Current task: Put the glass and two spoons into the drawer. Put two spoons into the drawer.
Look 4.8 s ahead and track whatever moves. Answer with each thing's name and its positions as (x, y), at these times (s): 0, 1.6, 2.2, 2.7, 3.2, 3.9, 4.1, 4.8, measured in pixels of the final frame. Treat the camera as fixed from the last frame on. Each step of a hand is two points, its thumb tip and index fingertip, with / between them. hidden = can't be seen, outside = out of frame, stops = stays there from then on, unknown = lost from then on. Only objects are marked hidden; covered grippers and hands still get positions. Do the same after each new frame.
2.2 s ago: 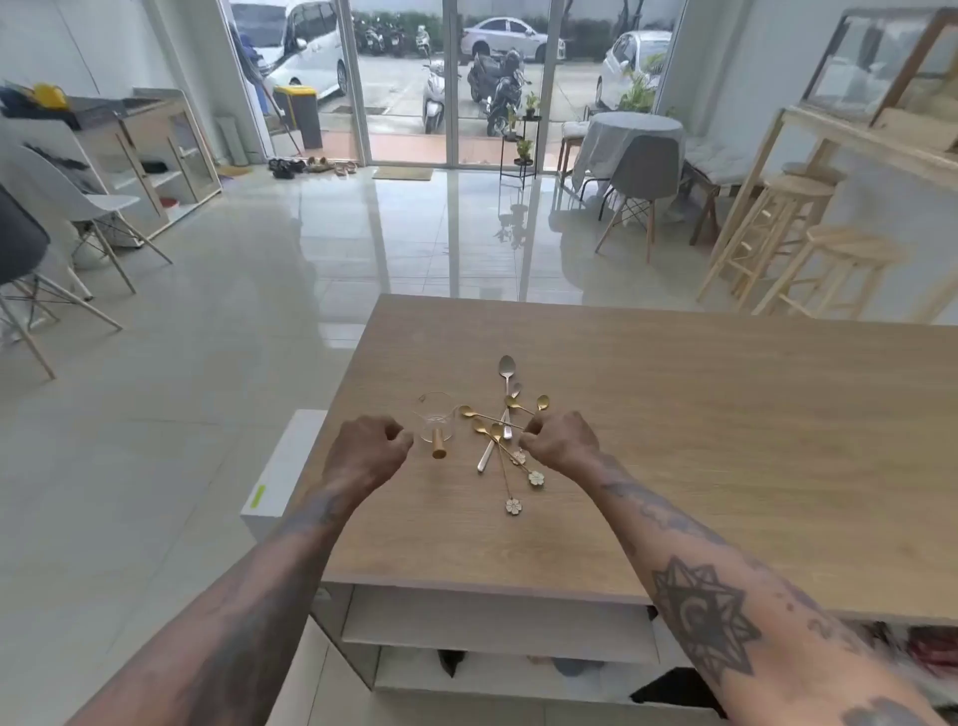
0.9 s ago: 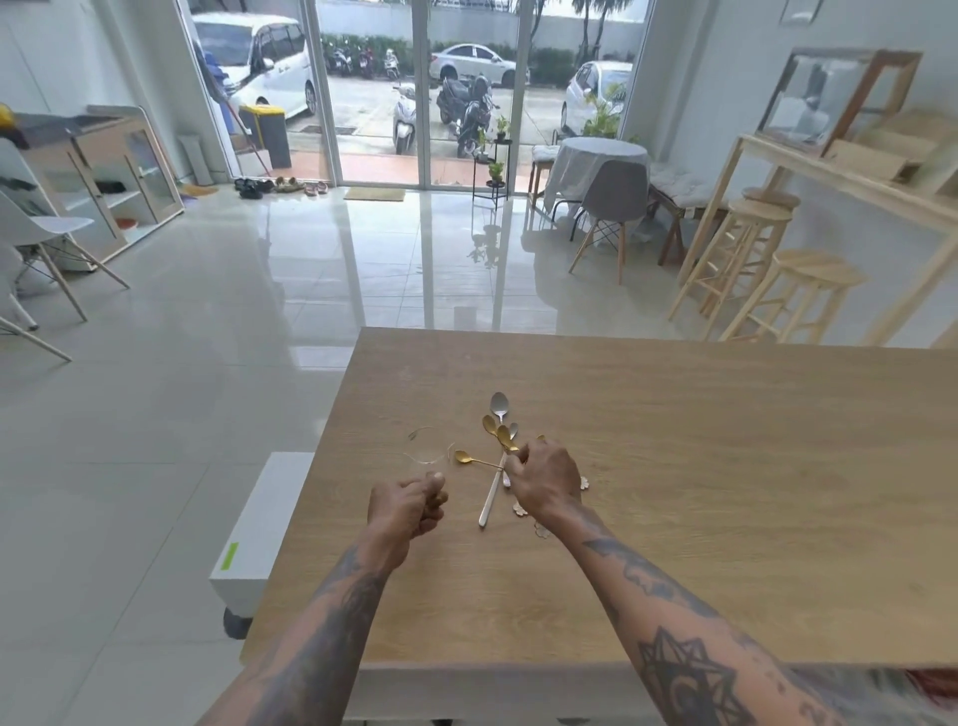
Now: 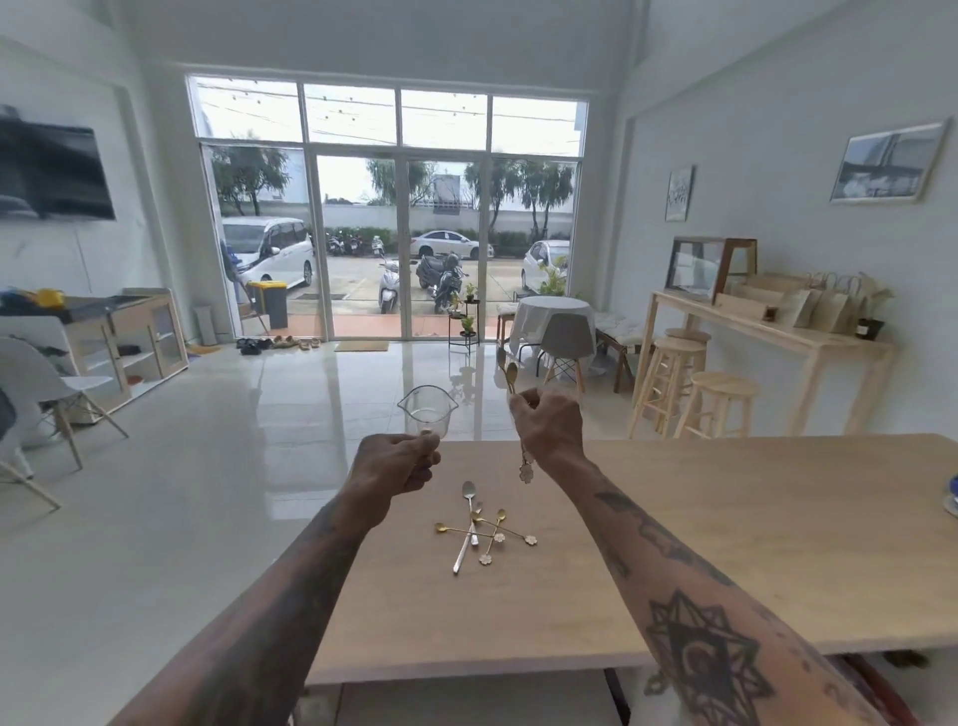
pair of gold flower-handled spoons: (518, 410) hidden hidden hidden hidden hidden hidden (441, 712)
gold flower-handled spoon: (467, 533) (467, 533) (467, 533) (467, 533) (480, 529) (478, 498) (469, 470) (428, 625)
gold flower-handled spoon: (506, 530) (506, 530) (506, 530) (506, 530) (503, 518) (514, 495) (520, 456) (481, 608)

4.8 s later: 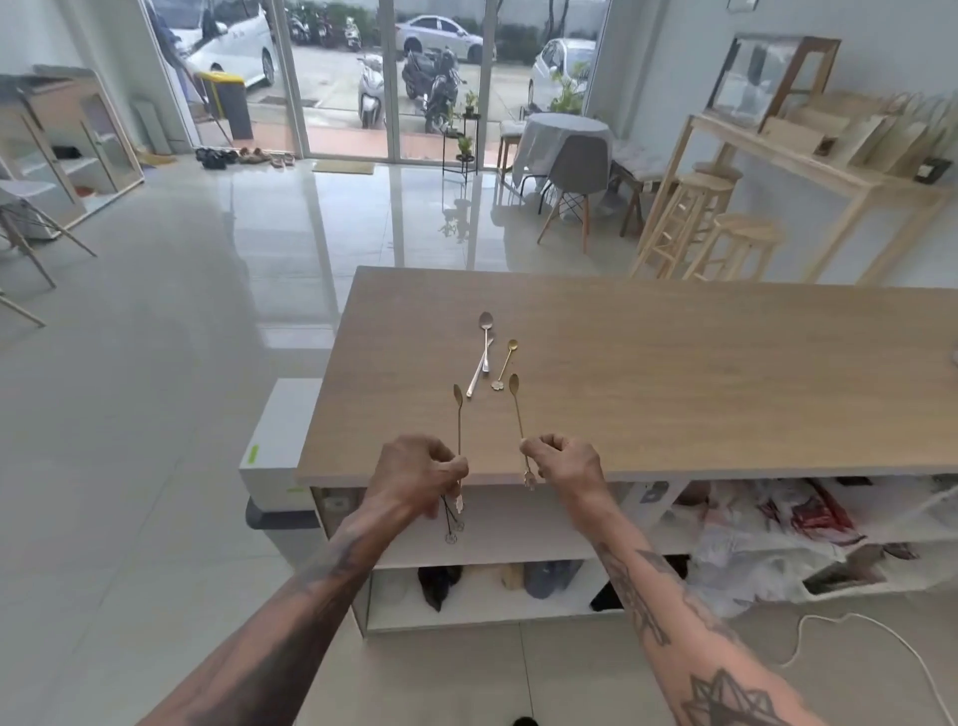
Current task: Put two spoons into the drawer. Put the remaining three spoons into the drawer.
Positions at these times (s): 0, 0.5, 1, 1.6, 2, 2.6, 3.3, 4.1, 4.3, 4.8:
gold flower-handled spoon: (460, 445) (466, 575) (439, 527) (436, 511) stops
gold flower-handled spoon: (522, 431) (520, 571) (484, 522) (467, 510) stops
gold flower-handled spoon: (504, 365) (504, 365) (504, 365) (504, 365) (504, 365) (504, 365) (510, 363) (510, 363) (511, 369) (512, 385)
pair of long silver spoons: (484, 353) (484, 353) (484, 353) (484, 353) (484, 353) (484, 353) (483, 360) (472, 378) (474, 381) (468, 389)
left hand: (467, 458)/(458, 475) (466, 592)/(460, 613) (435, 540)/(431, 549) (429, 518)/(422, 533) (422, 546)/(430, 555) (453, 350)/(459, 358) (489, 346)/(480, 353) (480, 370)/(471, 380) (476, 374)/(469, 379) (476, 387)/(467, 391)
right hand: (525, 445)/(530, 456) (523, 578)/(525, 592) (488, 531)/(488, 544) (485, 517)/(486, 530) (527, 516)/(527, 527) (535, 367)/(532, 380) (508, 350)/(509, 359) (507, 346)/(515, 357) (515, 357)/(515, 363) (512, 376)/(523, 381)

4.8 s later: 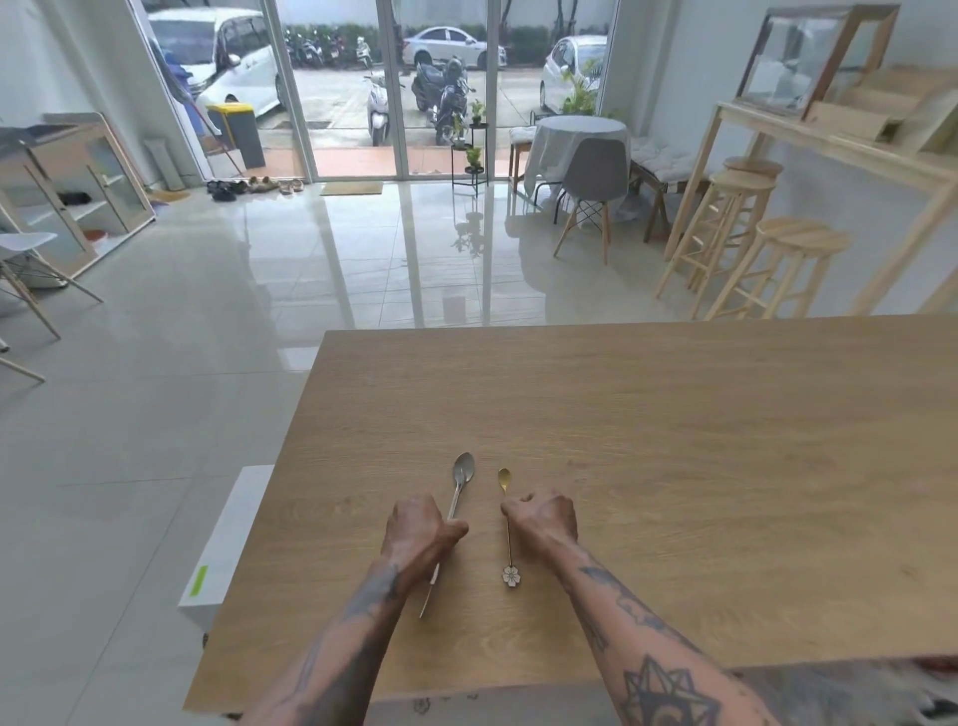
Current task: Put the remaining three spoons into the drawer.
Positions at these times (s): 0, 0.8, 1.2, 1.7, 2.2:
gold flower-handled spoon: (507, 527) outside outside (486, 658) (481, 639)
pair of long silver spoons: (449, 525) outside outside (454, 649) (457, 640)
left hand: (459, 526)/(444, 541) outside outside (448, 643)/(453, 654) (448, 620)/(446, 633)
right hand: (508, 506)/(522, 523) outside outside (484, 643)/(493, 646) (490, 616)/(494, 629)

